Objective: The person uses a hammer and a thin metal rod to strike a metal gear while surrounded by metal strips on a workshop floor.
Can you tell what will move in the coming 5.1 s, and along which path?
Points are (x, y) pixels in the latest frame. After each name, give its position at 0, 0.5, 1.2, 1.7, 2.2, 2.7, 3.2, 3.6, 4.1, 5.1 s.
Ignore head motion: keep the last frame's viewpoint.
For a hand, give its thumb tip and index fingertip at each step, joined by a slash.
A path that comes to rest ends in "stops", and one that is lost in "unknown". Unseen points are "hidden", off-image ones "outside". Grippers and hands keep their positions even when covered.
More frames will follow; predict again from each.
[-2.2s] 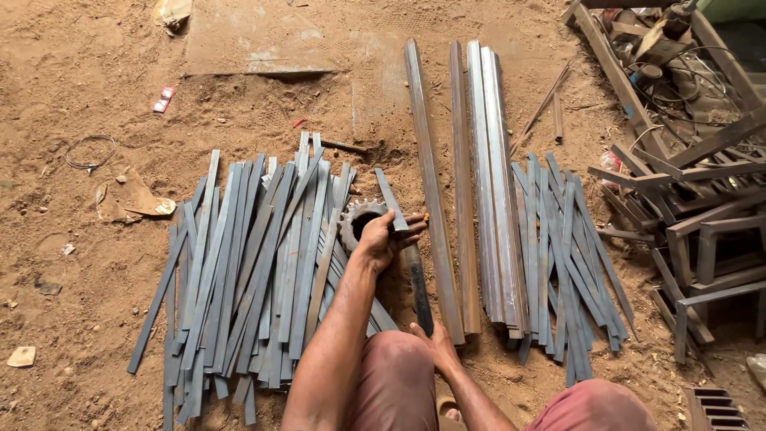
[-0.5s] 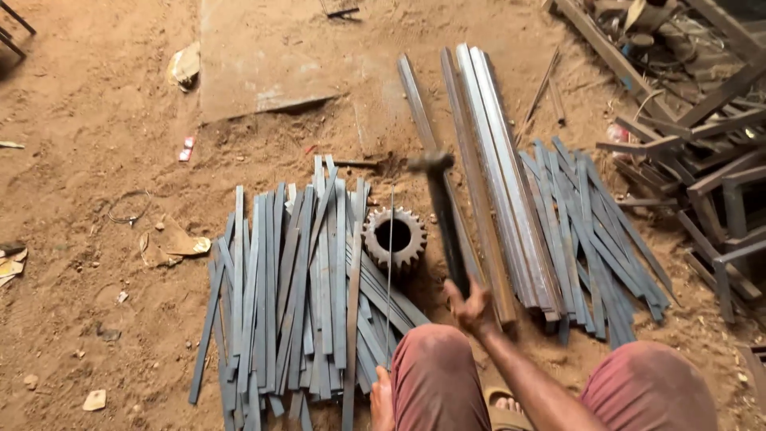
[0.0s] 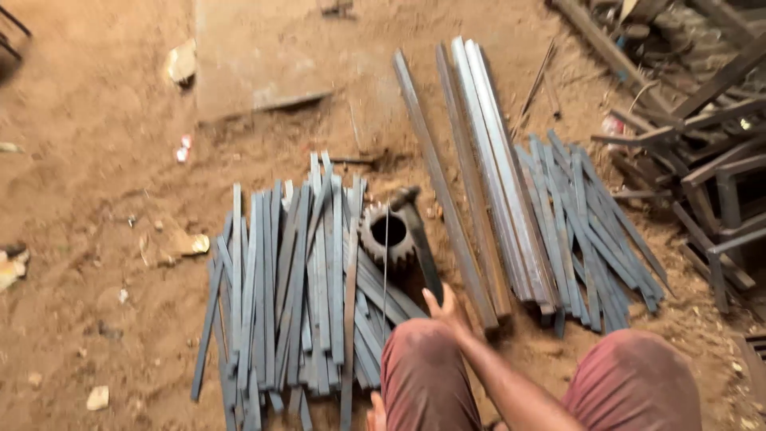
ball-peen hammer with dark handle: (423, 249) (438, 262) (436, 270) (437, 273) (420, 247) (437, 221) (433, 250) (434, 261) (445, 270) (438, 266)
blue-grey flat metal strip: hidden hidden (391, 203) (380, 227) (379, 265) (380, 282) (381, 298) (389, 241) (408, 204) (562, 221)
right hand: (426, 291)/(437, 286) (445, 302)/(461, 297) (440, 315)/(456, 313) (440, 315)/(452, 318) (426, 290)/(438, 287) (427, 274)/(438, 270) (433, 291)/(446, 293) (439, 302)/(453, 304) (441, 300)/(449, 303) (438, 303)/(448, 309)

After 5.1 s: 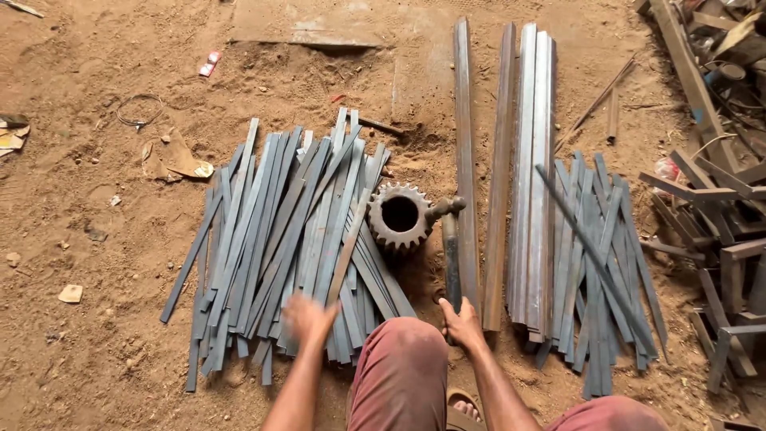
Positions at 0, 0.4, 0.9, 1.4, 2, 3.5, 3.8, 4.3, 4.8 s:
ball-peen hammer with dark handle: (451, 261) (450, 258) (447, 254) (446, 251) (451, 253) (458, 253) (453, 240) (440, 238) (441, 235)
rusty flat metal strip: (345, 255) (345, 255) (352, 281) (320, 109) (379, 202) (403, 190) (405, 190) (407, 192) (406, 200)
left hand: (349, 305)/(309, 290) (312, 357)/(287, 358) (345, 364)/(338, 355) (345, 269)/(317, 262) (374, 256)/(367, 262) (408, 248)/(410, 268) (406, 249)/(405, 266) (405, 258)/(402, 272) (404, 266)/(403, 283)
right hand: (441, 300)/(448, 307) (439, 297)/(449, 304) (436, 296)/(449, 301) (436, 294)/(450, 296) (442, 295)/(456, 295) (434, 298)/(447, 287) (444, 301)/(453, 304) (437, 295)/(445, 298) (441, 285)/(450, 284)

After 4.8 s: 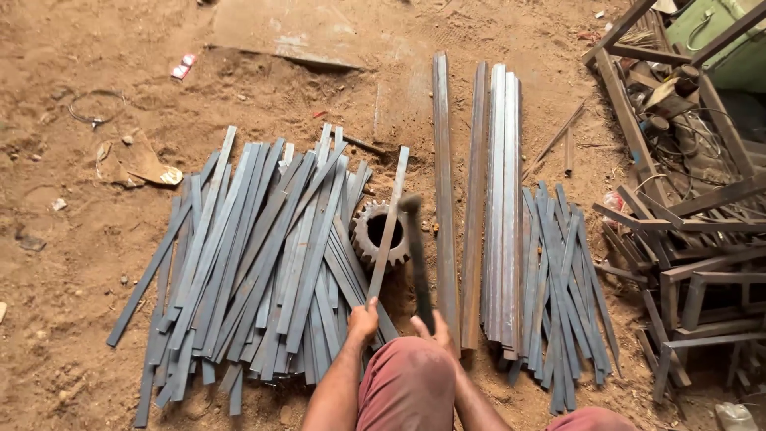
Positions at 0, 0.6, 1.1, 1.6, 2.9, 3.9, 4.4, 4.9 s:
ball-peen hammer with dark handle: (418, 263) (423, 257) (465, 242) (485, 239) (436, 233) (435, 246) (445, 228) (422, 266)
rusty flat metal strip: (389, 227) (386, 229) (382, 242) (384, 241) (378, 245) (364, 282) (364, 291) (364, 300)
left hand: (373, 294)/(371, 311) (369, 298)/(372, 321) (366, 311)/(367, 336) (366, 312)/(367, 338) (358, 320)/(353, 337) (341, 366)/(334, 385) unknown
right hand: (417, 315)/(424, 314) (427, 313)/(423, 315) (442, 306)/(434, 298) (448, 303)/(445, 301) (424, 292)/(436, 290) (417, 297)/(419, 298) (423, 290)/(423, 293) (413, 315)/(416, 316)

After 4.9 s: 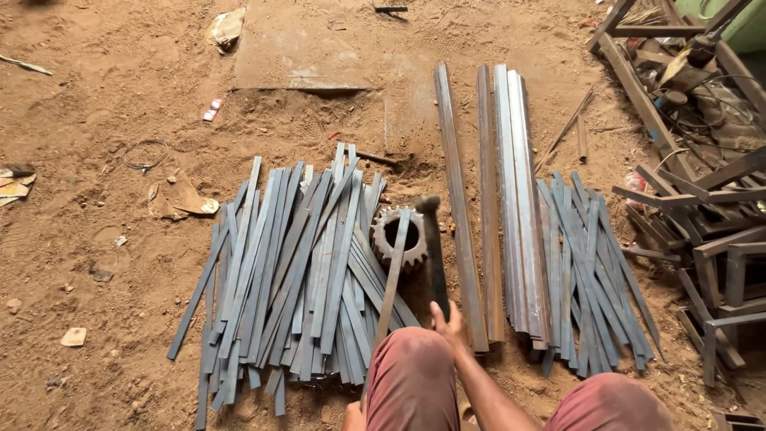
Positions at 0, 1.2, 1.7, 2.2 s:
ball-peen hammer with dark handle: (434, 257) (442, 260) (425, 231) (433, 212)
right hand: (430, 304)/(435, 307) (431, 298)/(433, 312) (419, 266)/(426, 272) (428, 260)/(431, 262)

